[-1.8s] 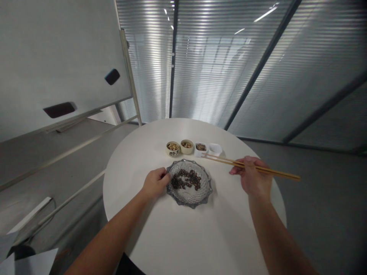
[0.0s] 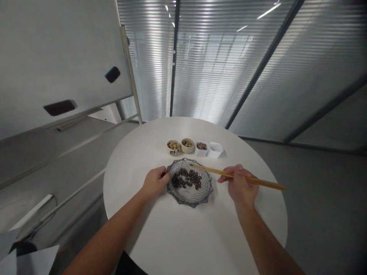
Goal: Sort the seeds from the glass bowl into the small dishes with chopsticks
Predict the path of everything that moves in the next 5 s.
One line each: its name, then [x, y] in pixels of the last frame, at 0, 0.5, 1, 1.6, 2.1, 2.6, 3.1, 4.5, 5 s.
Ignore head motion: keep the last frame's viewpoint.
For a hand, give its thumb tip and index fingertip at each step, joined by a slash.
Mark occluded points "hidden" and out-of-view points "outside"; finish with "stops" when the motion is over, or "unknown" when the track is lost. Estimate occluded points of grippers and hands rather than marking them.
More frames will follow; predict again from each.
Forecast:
pair of wooden chopsticks: [237, 176] [255, 158] [258, 163] [229, 179] [227, 179] [225, 180] [226, 184] [253, 166] [232, 181]
right hand: [239, 165]/[227, 172] [257, 146]/[246, 153] [259, 152]/[244, 159] [226, 168]/[217, 175] [222, 170]/[214, 177] [214, 172]/[211, 179] [216, 174]/[212, 182] [248, 156]/[239, 161] [224, 171]/[218, 177]

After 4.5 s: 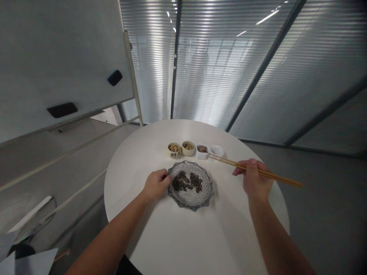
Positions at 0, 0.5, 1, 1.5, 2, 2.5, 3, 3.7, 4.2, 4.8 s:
pair of wooden chopsticks: [254, 170] [233, 184] [228, 185] [224, 184] [227, 195] [252, 186] [246, 160] [230, 193] [238, 190] [240, 190]
right hand: [249, 159]/[239, 164] [225, 174]/[218, 180] [219, 176]/[214, 181] [216, 176]/[210, 182] [216, 183]/[212, 191] [238, 172]/[232, 179] [239, 151]/[236, 155] [218, 185]/[211, 189] [229, 181]/[220, 185] [230, 179]/[222, 184]

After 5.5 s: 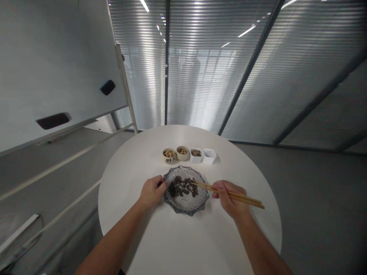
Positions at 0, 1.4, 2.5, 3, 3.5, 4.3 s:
pair of wooden chopsticks: [228, 194] [251, 179] [225, 188] [219, 185] [214, 186] [220, 187]
right hand: [217, 183]/[213, 190] [243, 166]/[231, 170] [222, 178]/[212, 185] [217, 176]/[207, 183] [209, 177]/[201, 185] [216, 176]/[206, 184]

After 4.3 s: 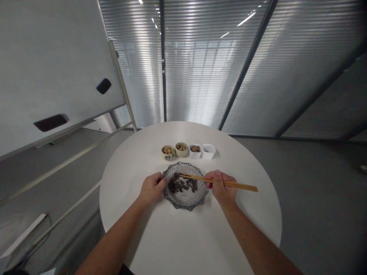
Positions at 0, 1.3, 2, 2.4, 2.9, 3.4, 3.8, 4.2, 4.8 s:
pair of wooden chopsticks: [218, 182] [240, 161] [212, 180] [222, 180] [221, 179] [217, 180] stops
right hand: [215, 171]/[205, 179] [241, 151]/[227, 157] [207, 172]/[199, 179] [218, 170]/[209, 177] [216, 169]/[208, 177] [211, 171]/[204, 178] stops

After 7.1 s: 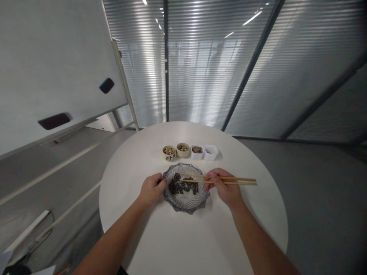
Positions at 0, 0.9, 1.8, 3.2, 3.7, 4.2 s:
right hand: [210, 172]/[208, 179] [204, 171]/[200, 178] [215, 169]/[210, 176] [209, 167]/[205, 174] [206, 169]/[202, 175] [205, 171]/[201, 176]

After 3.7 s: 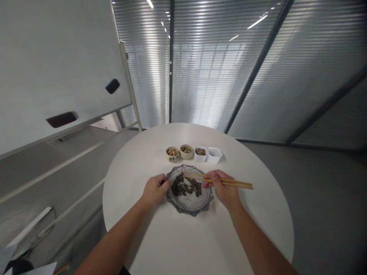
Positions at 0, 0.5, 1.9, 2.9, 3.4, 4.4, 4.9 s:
pair of wooden chopsticks: [218, 180] [218, 182] [223, 187] [243, 172] [254, 165] [215, 181] [214, 182]

